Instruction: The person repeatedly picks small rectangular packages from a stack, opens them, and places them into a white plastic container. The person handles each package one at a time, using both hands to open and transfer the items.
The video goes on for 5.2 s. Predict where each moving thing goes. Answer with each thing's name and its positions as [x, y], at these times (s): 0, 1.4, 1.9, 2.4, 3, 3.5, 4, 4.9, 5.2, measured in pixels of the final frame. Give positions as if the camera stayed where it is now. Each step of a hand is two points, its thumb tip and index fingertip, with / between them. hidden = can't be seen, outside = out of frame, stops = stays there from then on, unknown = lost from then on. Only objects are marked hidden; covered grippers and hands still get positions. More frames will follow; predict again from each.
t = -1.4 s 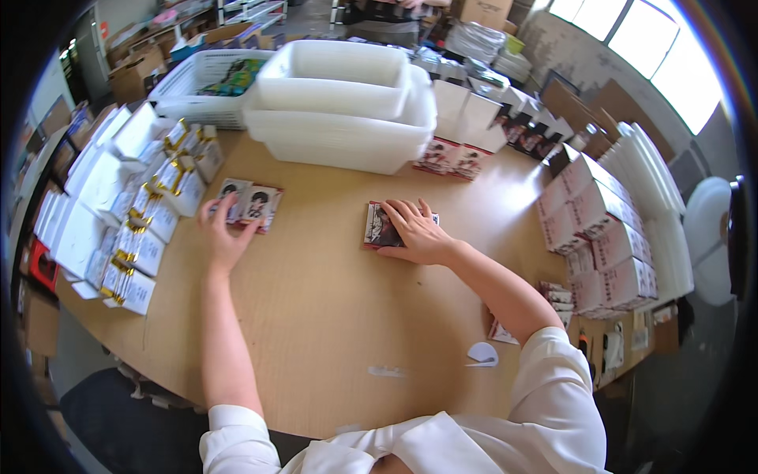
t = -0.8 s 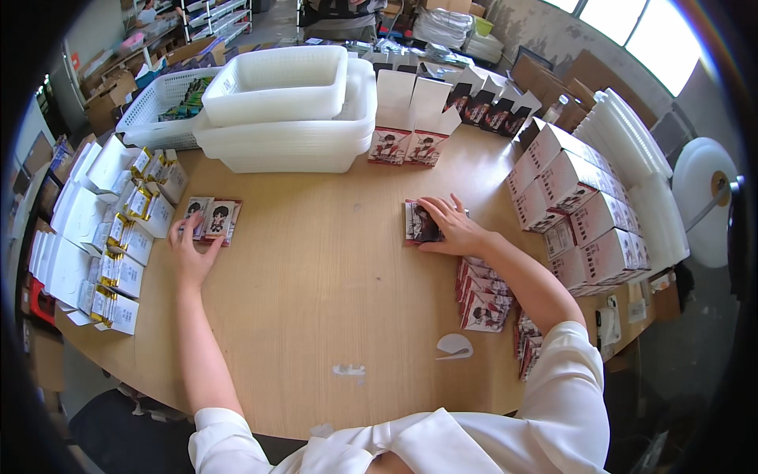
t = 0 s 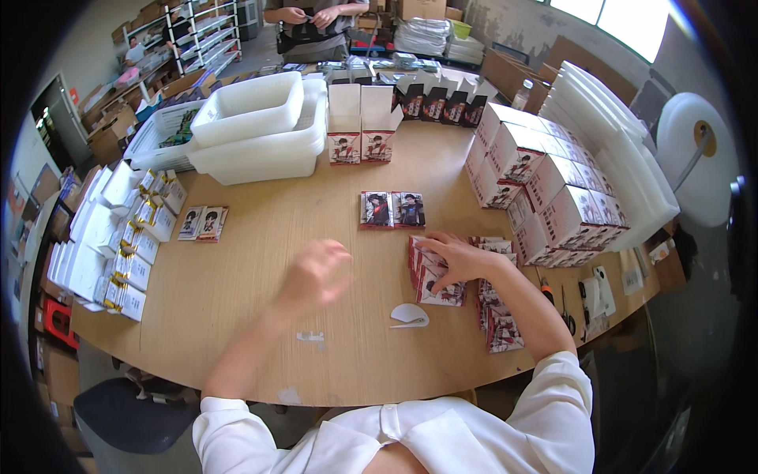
white letter opener: [410, 314] [415, 338] [433, 354] [441, 316] [434, 298] stops
red and white card packet: [443, 290] [461, 299] [459, 293] [343, 280] [375, 313] stops
left hand: [348, 279]/[346, 259] [455, 307]/[460, 276] [451, 312]/[457, 286] [333, 258]/[368, 256] [373, 294]/[386, 292] [376, 298]/[387, 293] [378, 296]/[388, 292] [384, 300]/[391, 293] [387, 304]/[392, 297]
right hand: [439, 294]/[419, 243] [418, 348]/[419, 324] [439, 365]/[443, 343] [450, 322]/[451, 311] [434, 301]/[435, 281] [435, 305]/[437, 285] stops

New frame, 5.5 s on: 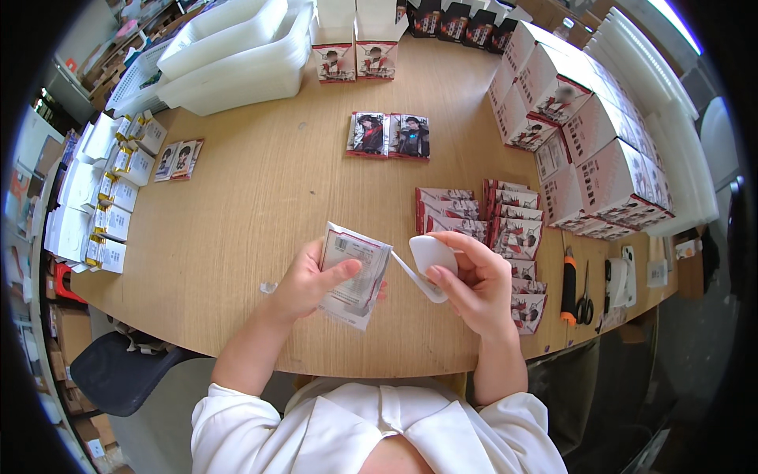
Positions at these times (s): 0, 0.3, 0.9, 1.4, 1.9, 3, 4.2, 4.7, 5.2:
white letter opener: [431, 263] [430, 269] [427, 269] [430, 245] [409, 257] [420, 267] [421, 262] [414, 263] [403, 280]
red and white card packet: [353, 275] [354, 278] [349, 282] [355, 260] [336, 212] [349, 279] [342, 257] [357, 274] [376, 298]
left hand: [358, 263]/[371, 255] [359, 273]/[372, 265] [356, 280]/[366, 268] [339, 235]/[348, 236] [312, 218]/[317, 212] [354, 257]/[367, 259] [361, 269]/[342, 241] [365, 289]/[362, 262] [376, 311]/[385, 304]
right hand: [432, 271]/[431, 240] [432, 275]/[428, 243] [430, 274]/[425, 244] [437, 250]/[439, 224] [408, 262]/[416, 237] [423, 267]/[419, 246] [423, 271]/[421, 241] [417, 274]/[419, 256] [415, 286]/[425, 283]

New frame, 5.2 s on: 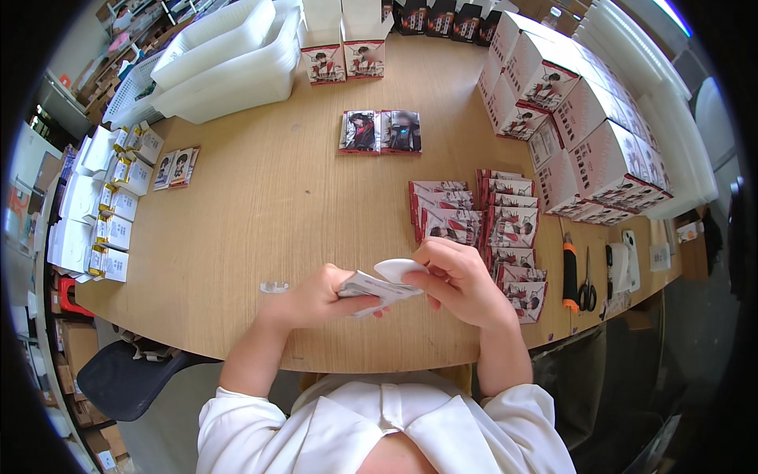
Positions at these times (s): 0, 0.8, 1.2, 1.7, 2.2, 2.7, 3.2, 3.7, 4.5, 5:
white letter opener: [399, 271] [397, 276] [404, 275] [407, 260] [404, 263] [403, 252] [405, 253] [410, 260] [412, 270] [414, 272]
red and white card packet: [374, 292] [378, 296] [372, 289] [342, 230] [340, 232] [339, 232] [352, 246] [346, 263] [357, 278] [385, 292]
left hand: [374, 305]/[383, 297] [383, 309]/[395, 305] [362, 291]/[378, 284] [365, 263]/[336, 200] [367, 262]/[332, 203] [354, 253]/[320, 201] [352, 265]/[336, 216] [349, 284]/[355, 268] [360, 300]/[370, 288] [384, 316]/[393, 306]
right hand: [411, 276]/[421, 274] [408, 282]/[421, 278] [421, 277]/[433, 271] [412, 266]/[415, 268] [406, 269]/[414, 273] [404, 260]/[416, 260] [408, 261]/[419, 258] [416, 270]/[425, 265] [418, 279]/[424, 270] [417, 281]/[427, 274]

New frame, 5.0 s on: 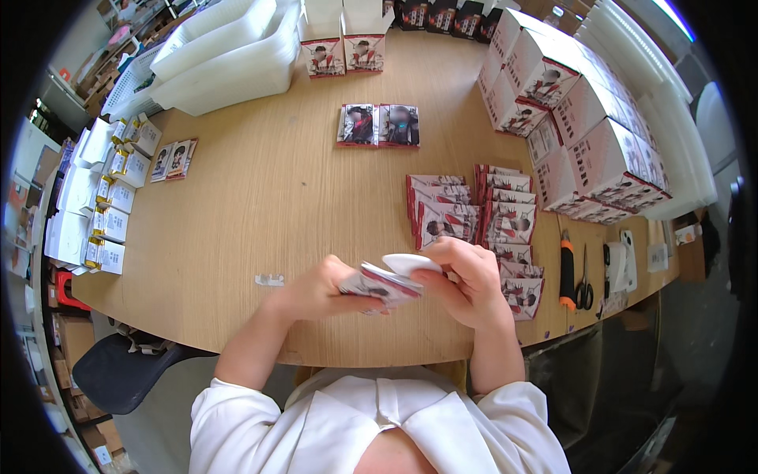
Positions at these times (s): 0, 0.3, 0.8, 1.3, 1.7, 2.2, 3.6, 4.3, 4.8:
white letter opener: [410, 264] [432, 210] [392, 270] stops
red and white card packet: [380, 286] [369, 265] [360, 266] [364, 280] [353, 287] [359, 285] [346, 222] [323, 130] [320, 126]
blue character card: hidden hidden hidden hidden [386, 270] [404, 235] [342, 227] [323, 126] [320, 122]
left hand: [378, 309]/[388, 300] [371, 290]/[387, 267] [333, 303]/[380, 239] [367, 309]/[388, 263] [342, 269]/[380, 283] [359, 287]/[385, 278] [344, 223]/[341, 208] [330, 127]/[306, 108] [340, 145]/[332, 122]
right hand: [412, 274]/[423, 266] [444, 225]/[447, 228] [404, 258]/[398, 240] [393, 290]/[390, 281] [408, 269]/[405, 254] [449, 213]/[438, 209] [372, 261]/[368, 228] [379, 256]/[381, 223] [436, 220]/[438, 197]

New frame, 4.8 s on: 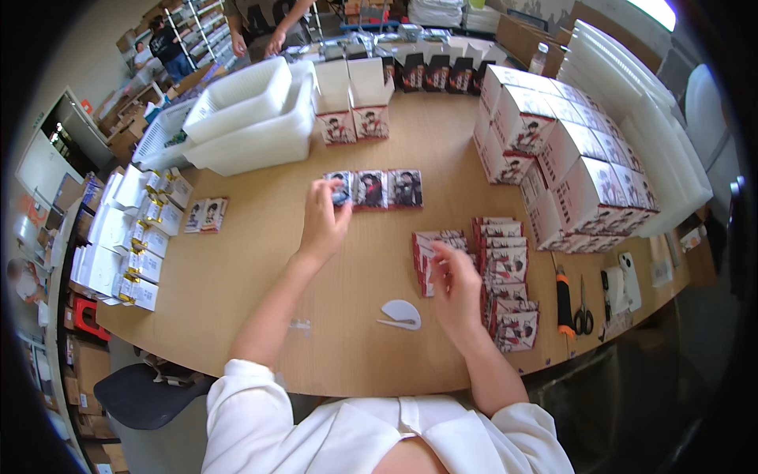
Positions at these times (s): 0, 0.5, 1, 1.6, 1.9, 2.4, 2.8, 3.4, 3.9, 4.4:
white letter opener: [400, 313] [400, 313] [398, 312] [396, 310] [397, 307] [373, 316] [416, 274] [416, 281] [422, 278] [417, 285]
red and white card packet: [441, 275] [442, 277] [397, 318] [337, 269] [325, 271] [356, 288] [383, 286] [357, 281] [377, 291] [363, 292]
left hand: [352, 209]/[344, 188] [399, 301]/[399, 281] [410, 330]/[409, 271] [361, 311]/[348, 239] [317, 256]/[351, 243] [345, 257]/[370, 276] [396, 311]/[377, 249] [370, 285]/[374, 264] [361, 272]/[378, 269] [365, 274]/[374, 269]
right hand: [435, 270]/[435, 251] [454, 289]/[454, 256] [398, 299]/[403, 286] [402, 326]/[403, 299] [402, 313]/[406, 298] [385, 318]/[379, 310] [419, 282]/[419, 270] [419, 284]/[416, 271] [430, 276]/[421, 263] [424, 280]/[416, 269]

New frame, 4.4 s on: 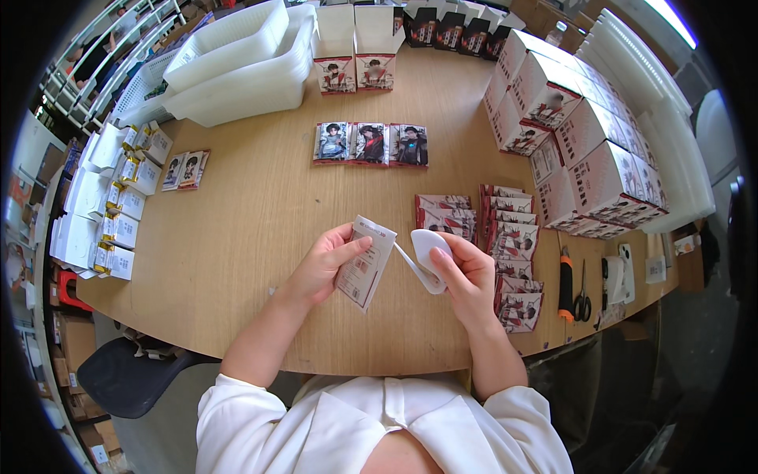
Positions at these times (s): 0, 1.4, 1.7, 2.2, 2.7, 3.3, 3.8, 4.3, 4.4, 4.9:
red and white card packet: [365, 261] [358, 255] [363, 278] [363, 275] [358, 254] [363, 263] [356, 270] [357, 272] [361, 278] [358, 261]
left hand: [366, 238]/[376, 233] [383, 265]/[362, 240] [374, 249]/[381, 271] [373, 245]/[379, 263] [384, 264]/[351, 236] [372, 267]/[369, 245] [370, 267]/[377, 263] [368, 278]/[377, 271] [377, 280]/[389, 267] [372, 270]/[381, 225]
right hand: [436, 251]/[426, 237] [422, 257]/[422, 244] [428, 248]/[415, 244] [428, 252]/[420, 242] [422, 259]/[426, 243] [433, 260]/[432, 245] [425, 264]/[427, 248] [429, 257]/[419, 248] [429, 252]/[414, 246] [439, 248]/[436, 235]

